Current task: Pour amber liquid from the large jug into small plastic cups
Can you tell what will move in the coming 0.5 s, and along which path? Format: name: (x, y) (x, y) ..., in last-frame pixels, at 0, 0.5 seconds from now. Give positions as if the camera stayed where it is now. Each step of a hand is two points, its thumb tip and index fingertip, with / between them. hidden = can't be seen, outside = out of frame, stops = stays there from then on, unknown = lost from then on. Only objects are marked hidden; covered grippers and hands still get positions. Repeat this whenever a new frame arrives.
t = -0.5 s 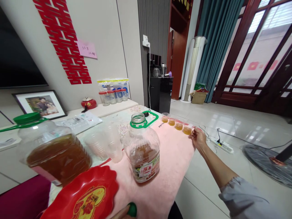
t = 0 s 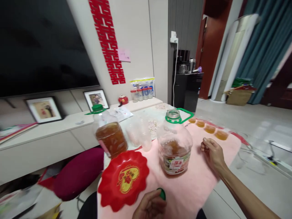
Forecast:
right hand: (203, 137)/(202, 140) (188, 140)/(186, 143)

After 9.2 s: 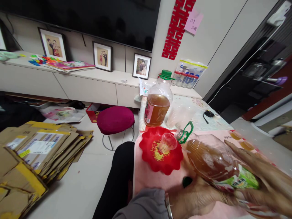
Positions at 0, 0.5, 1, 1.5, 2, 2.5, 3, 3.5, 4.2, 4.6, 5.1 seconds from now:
left hand: outside/(231, 169) outside/(233, 169) outside/(234, 169) outside/(235, 165) outside/(236, 168) outside/(236, 165) outside/(236, 165) outside/(234, 163) outside/(235, 163) outside/(236, 170) outside/(231, 161)

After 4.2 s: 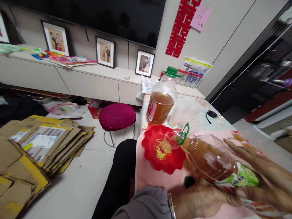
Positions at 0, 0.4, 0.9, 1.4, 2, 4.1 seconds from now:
left hand: outside/(239, 165) outside/(240, 173) outside/(235, 163) outside/(239, 166) outside/(239, 168) (262, 216)/(234, 162)

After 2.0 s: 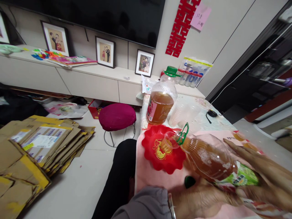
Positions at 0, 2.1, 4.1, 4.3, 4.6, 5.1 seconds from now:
large open jug with green handle and green label: (214, 161) (212, 159) hidden hidden hidden (209, 148)
small clear plastic cup: (169, 142) (169, 142) (169, 142) (169, 142) (169, 142) (165, 138)
left hand: outside/(239, 168) (262, 216)/(234, 161) unknown

